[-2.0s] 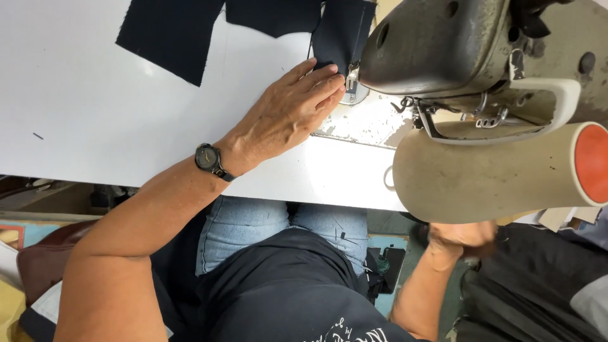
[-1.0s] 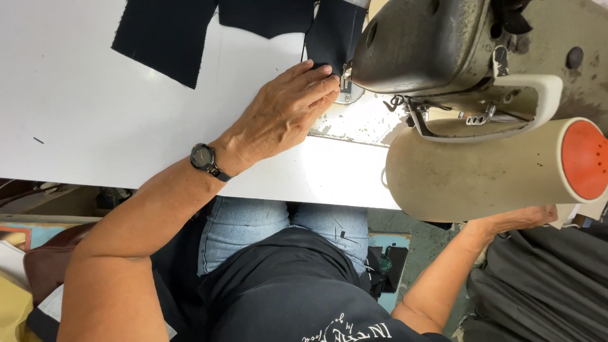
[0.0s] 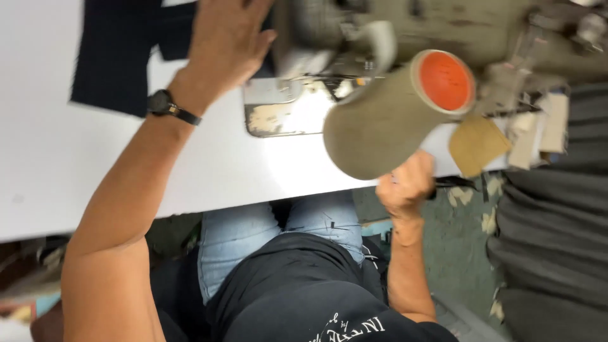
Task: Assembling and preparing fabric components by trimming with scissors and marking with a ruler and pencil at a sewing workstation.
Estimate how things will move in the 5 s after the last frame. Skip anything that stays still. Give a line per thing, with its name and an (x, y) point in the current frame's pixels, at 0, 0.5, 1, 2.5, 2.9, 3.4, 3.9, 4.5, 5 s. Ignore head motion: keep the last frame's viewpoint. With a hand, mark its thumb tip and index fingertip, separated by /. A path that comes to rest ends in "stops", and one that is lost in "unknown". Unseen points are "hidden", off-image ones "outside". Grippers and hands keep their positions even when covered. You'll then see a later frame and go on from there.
small notched dark fabric piece: (265, 63) (249, 64) (188, 51) (194, 160) (192, 159) (190, 159) (242, 149) (219, 126) (223, 118)
small dark fabric piece with pointed edge: (175, 33) (179, 25) (142, 67) (57, 103) stops
large metal scissors: hidden hidden hidden (299, 175) (282, 186) (288, 187) (303, 177) (272, 163) (273, 155)
left hand: (267, 31)/(275, 8) outside/(248, 10) (158, 50)/(137, 30) (173, 156)/(166, 152) (177, 162)/(170, 159) (188, 183)/(190, 181) (237, 128)/(218, 106) (177, 120)/(174, 118) (176, 114)/(186, 116)
right hand: (410, 165)/(405, 177) (366, 165)/(365, 170) (360, 166)/(365, 156) (335, 212)/(325, 188) (336, 210)/(313, 195) (338, 219)/(319, 199) (329, 225)/(318, 194) (283, 214)/(296, 192) (285, 201)/(297, 186)

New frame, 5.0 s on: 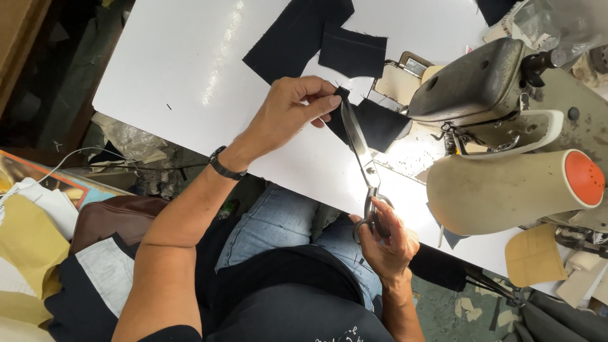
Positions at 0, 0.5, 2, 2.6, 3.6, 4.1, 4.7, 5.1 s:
small notched dark fabric piece: (369, 122) (383, 117) (356, 117) (369, 110) (345, 116) (334, 132) (333, 138) (321, 144)
left hand: (338, 102)/(340, 108) (344, 105)/(353, 106) (326, 102)/(329, 109) (329, 103)/(336, 108) (335, 113)/(331, 110) (325, 125)/(332, 106) (323, 129)/(337, 103) (316, 131)/(335, 105)
right hand: (356, 214)/(380, 206) (352, 211)/(371, 196) (348, 217)/(369, 199) (347, 213)/(364, 196) (362, 231)/(378, 211) (362, 217)/(379, 212) (364, 215)/(376, 208) (364, 214)/(372, 206)

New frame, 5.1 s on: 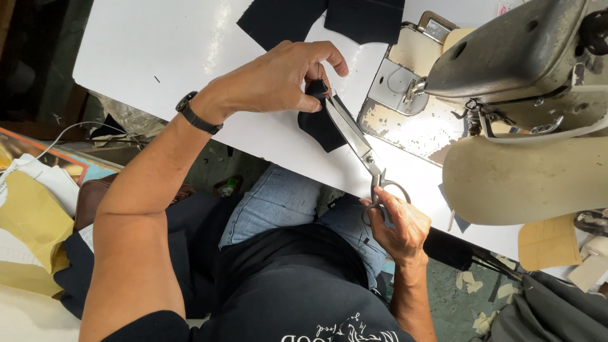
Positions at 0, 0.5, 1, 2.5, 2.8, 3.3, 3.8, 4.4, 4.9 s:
small notched dark fabric piece: (324, 122) (327, 99) (358, 116) (347, 127) (341, 137) (339, 135) (340, 130) stops
large metal scissors: (370, 159) (391, 158) (400, 171) (396, 188) (388, 189) (376, 209) (384, 205) (368, 205) (363, 188)
left hand: (319, 107)/(341, 77) (310, 99)/(328, 85) (344, 130)/(352, 119) (350, 121)/(352, 131) (342, 137)/(352, 101) (334, 140)/(338, 106) (338, 144)/(331, 100) stops
right hand: (370, 197)/(379, 190) (381, 204)/(397, 195) (388, 218)/(409, 210) (393, 231)/(399, 221) (384, 237)/(398, 224) (389, 265)/(390, 245) (400, 257)/(399, 243) (387, 255)/(384, 235) (370, 236)/(374, 215)

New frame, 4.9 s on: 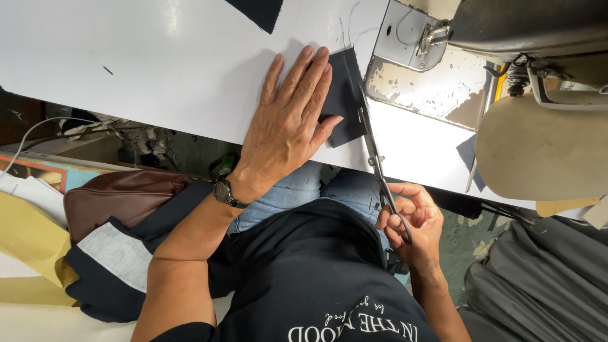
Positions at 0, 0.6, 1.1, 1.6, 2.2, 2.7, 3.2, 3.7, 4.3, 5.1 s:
large metal scissors: (375, 161) (378, 158) (378, 157) (377, 157) (377, 155) (374, 157) (375, 154) (371, 140) (371, 131) (364, 118)
right hand: (388, 214)/(389, 188) (391, 214)/(391, 185) (390, 211)/(391, 185) (392, 211)/(393, 185) (388, 210)/(391, 182) (389, 209)/(388, 184) (395, 208)/(388, 182) (381, 193)/(384, 169) (385, 187)/(385, 164) (372, 177)/(377, 153)

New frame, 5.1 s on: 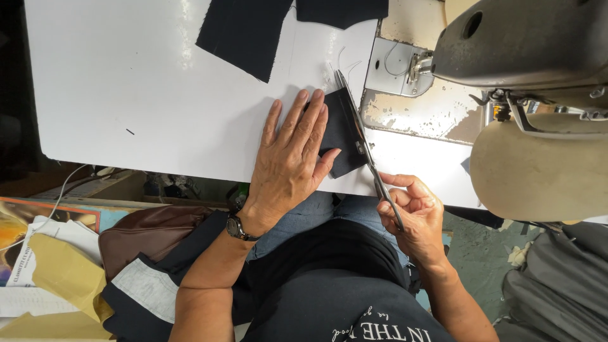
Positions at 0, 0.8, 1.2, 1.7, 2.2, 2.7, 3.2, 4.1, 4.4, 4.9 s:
small notched dark fabric piece: (341, 132) (322, 117) (325, 119) (320, 118) (320, 118) (320, 118) (320, 118) (320, 118) (320, 118) (323, 112)
small dark fabric piece with pointed edge: hidden hidden hidden hidden hidden hidden hidden (342, 4) outside (214, 53)
large dark fabric piece: (244, 34) (244, 34) (244, 34) (244, 34) (244, 34) (244, 34) (244, 34) (188, 15) (199, 7) hidden
large metal scissors: (365, 146) (400, 211) (386, 196) (382, 190) (380, 194) (379, 196) (436, 175) (439, 164) (439, 160) (446, 154)
thin dark fabric strip: hidden (364, 92) (364, 92) (364, 92) (364, 92) (364, 92) (353, 72) (410, 194) stops
left hand: (339, 146)/(325, 104) (342, 150)/(344, 133) (346, 151)/(345, 135) (344, 149)/(344, 133) (345, 148)/(345, 133) (346, 150)/(344, 133) (397, 145)/(381, 91) outside (327, 14)/outside (315, 129)/(316, 112)
right hand: (378, 203)/(382, 178) (434, 264)/(421, 234) (421, 249)/(407, 223) (401, 247)/(402, 216) (393, 251)/(398, 218) (395, 252)/(400, 222) (427, 226)/(442, 206) (428, 204)/(445, 181) (430, 203)/(458, 211) (432, 204)/(455, 177)

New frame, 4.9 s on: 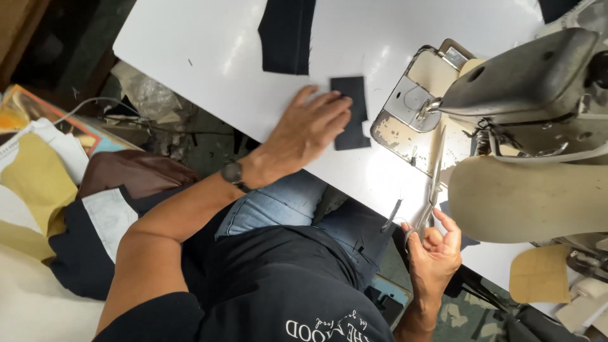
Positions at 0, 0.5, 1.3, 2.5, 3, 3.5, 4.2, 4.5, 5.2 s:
small notched dark fabric piece: (350, 112) (409, 88) stops
small dark fabric piece with pointed edge: (287, 34) (287, 77) (295, 97) stops
large metal scissors: (433, 188) (429, 205) (358, 207) (340, 174) (339, 175) (339, 170) (335, 159) (330, 147) (328, 133)
left hand: (336, 126)/(343, 111) (283, 90)/(293, 80) (295, 109)/(282, 85) (295, 108)/(282, 80) stops
right hand: (409, 228)/(435, 211) (422, 250)/(426, 248) (386, 249)/(372, 246) (345, 223)/(351, 215) (345, 223)/(351, 217) (348, 219)/(352, 211) (335, 208)/(344, 205) (339, 194)/(346, 189) (330, 180)/(337, 177)

